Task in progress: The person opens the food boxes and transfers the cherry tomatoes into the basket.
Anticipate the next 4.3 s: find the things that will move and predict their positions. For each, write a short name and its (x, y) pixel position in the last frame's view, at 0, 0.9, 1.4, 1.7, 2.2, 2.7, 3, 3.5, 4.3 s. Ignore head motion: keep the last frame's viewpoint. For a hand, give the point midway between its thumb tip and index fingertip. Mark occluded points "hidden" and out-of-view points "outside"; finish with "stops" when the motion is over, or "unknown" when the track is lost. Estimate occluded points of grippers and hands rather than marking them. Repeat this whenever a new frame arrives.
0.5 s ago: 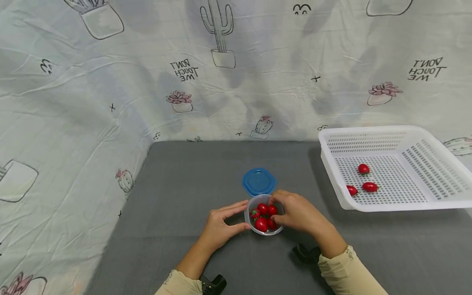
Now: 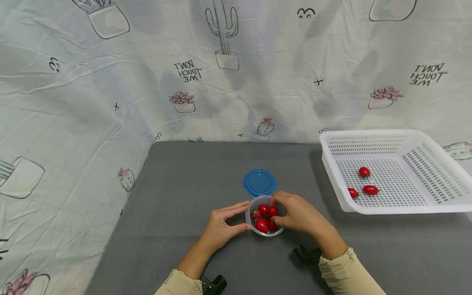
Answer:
red cherry tomato: (273, 211) (275, 211) (277, 207) (279, 204) (288, 194) (301, 181) (314, 168) (339, 145) (367, 147)
right hand: (270, 216) (272, 216) (274, 211) (277, 208) (286, 198) (298, 185) (310, 170) (337, 148) (364, 150)

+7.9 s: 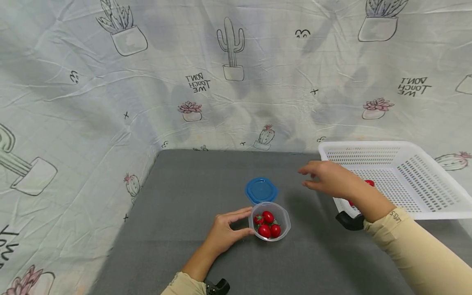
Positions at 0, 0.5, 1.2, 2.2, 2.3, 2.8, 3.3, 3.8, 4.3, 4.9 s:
red cherry tomato: (265, 231) (265, 231) (265, 231) (262, 231) (262, 231) (264, 229) (265, 227) (266, 222) (268, 217) (282, 202)
right hand: (300, 181) (278, 209) (263, 229) (259, 234) (259, 234) (260, 232) (262, 231) (264, 226) (266, 220) (279, 209)

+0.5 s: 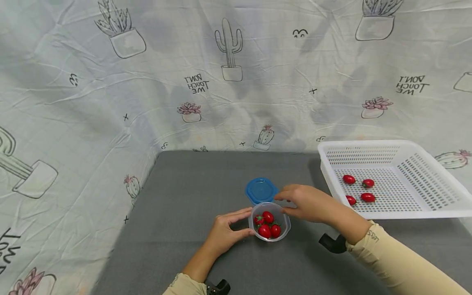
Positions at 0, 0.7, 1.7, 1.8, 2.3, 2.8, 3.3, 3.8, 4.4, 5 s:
red cherry tomato: (265, 231) (265, 231) (262, 231) (262, 231) (264, 229) (265, 226) (266, 222) (268, 217) (281, 201) (313, 179)
right hand: (277, 209) (262, 229) (259, 234) (258, 234) (259, 232) (262, 231) (264, 226) (265, 220) (278, 208) (311, 183)

